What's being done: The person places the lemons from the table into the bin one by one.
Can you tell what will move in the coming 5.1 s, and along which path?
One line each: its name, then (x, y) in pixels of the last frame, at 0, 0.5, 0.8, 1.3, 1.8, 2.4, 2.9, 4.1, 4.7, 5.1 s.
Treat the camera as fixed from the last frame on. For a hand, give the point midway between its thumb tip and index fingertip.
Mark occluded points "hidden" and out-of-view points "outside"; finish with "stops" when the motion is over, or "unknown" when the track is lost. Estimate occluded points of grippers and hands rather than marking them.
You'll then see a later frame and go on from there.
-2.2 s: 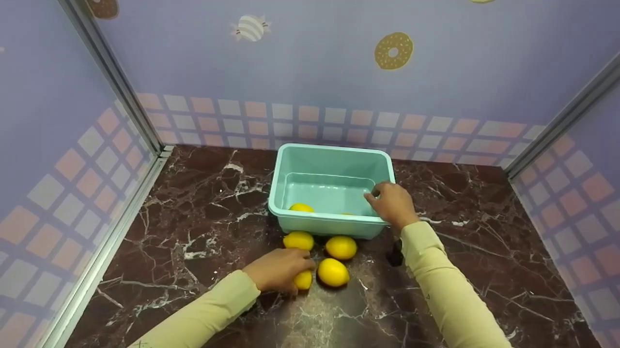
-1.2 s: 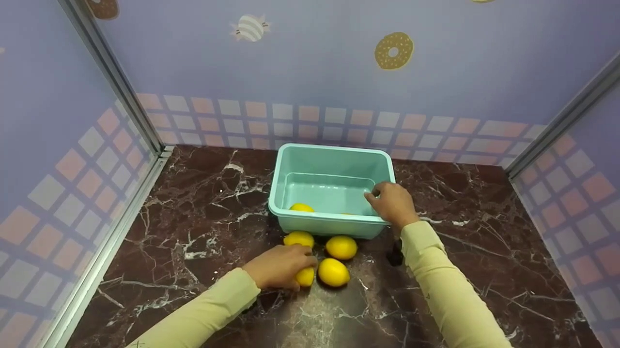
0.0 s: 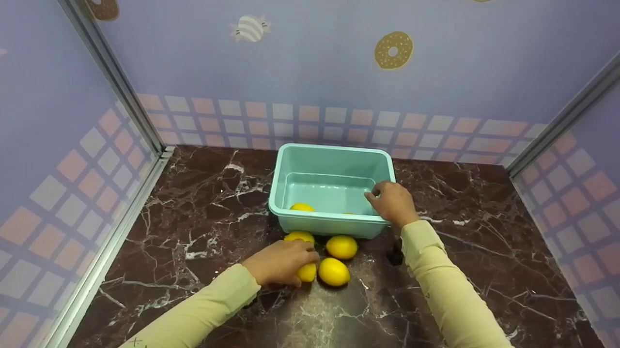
yellow lemon: (304, 271) (305, 269) (306, 268) (307, 266) (307, 264) (308, 261) (308, 259) (311, 252) (311, 247) (312, 244)
left hand: (304, 269) (304, 268) (305, 267) (305, 265) (306, 263) (306, 260) (308, 257) (309, 251) (310, 245) (311, 242)

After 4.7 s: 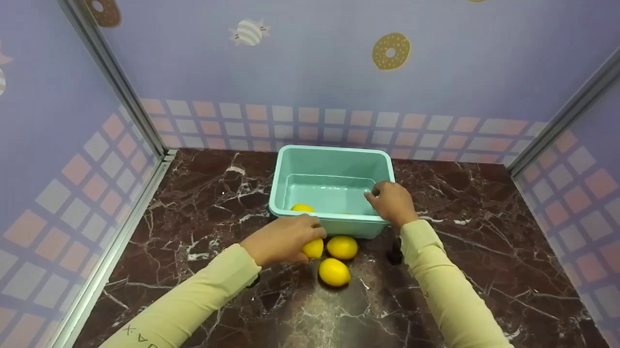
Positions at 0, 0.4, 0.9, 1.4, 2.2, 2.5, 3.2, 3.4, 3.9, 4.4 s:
yellow lemon: (311, 247) (312, 245) (314, 241) (315, 237) (318, 231) (321, 228) (326, 223) (327, 222) (329, 218) (332, 214)
left hand: (310, 246) (310, 243) (312, 239) (314, 235) (317, 229) (318, 226) (325, 221) (326, 220) (330, 215) (331, 212)

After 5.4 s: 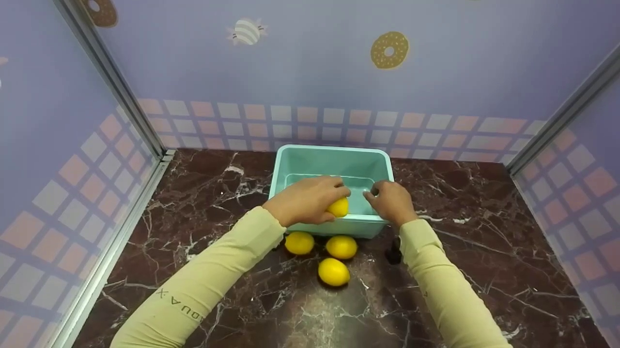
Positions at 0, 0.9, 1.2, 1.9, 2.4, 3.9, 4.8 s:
yellow lemon: (336, 206) (339, 202) (341, 200) (344, 197) (343, 196) (344, 191) hidden
left hand: (336, 205) (340, 201) (341, 199) (344, 197) (344, 196) (345, 192) (344, 189)

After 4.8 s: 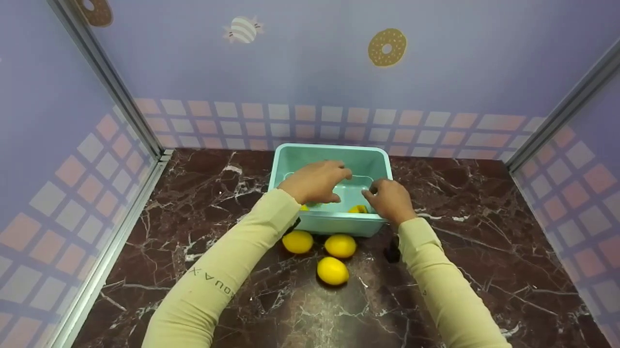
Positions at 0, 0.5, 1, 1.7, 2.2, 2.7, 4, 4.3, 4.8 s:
left hand: (342, 188) (338, 190) (337, 191) (333, 198) (331, 203) (329, 207) (321, 220) (320, 223) (319, 226)

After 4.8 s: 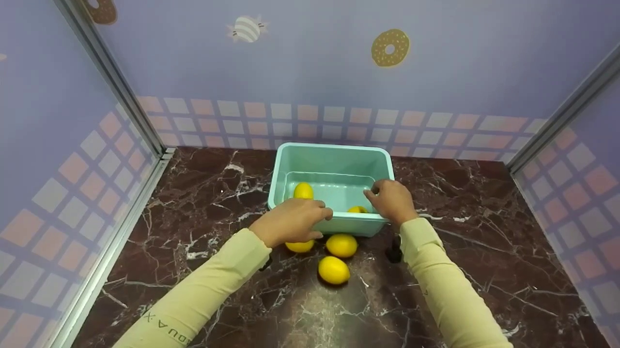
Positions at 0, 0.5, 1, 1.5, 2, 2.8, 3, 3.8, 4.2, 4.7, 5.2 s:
left hand: (321, 225) (317, 229) (313, 231) (309, 232) (307, 235) (306, 240) (305, 241) (298, 245) stops

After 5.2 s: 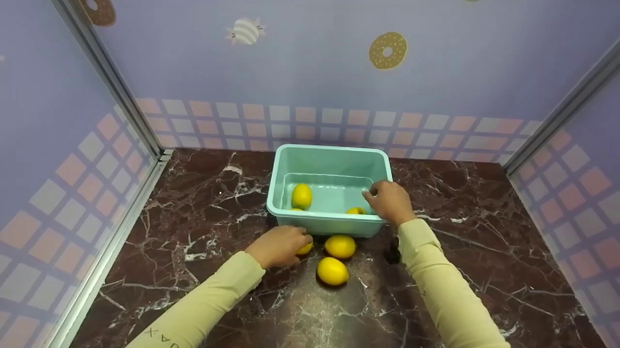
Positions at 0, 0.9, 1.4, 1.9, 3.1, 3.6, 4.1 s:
yellow lemon: (301, 246) (302, 262) (301, 267) (301, 266) (303, 262) stops
left hand: (297, 250) (303, 257) (302, 264) (301, 264) (302, 260) stops

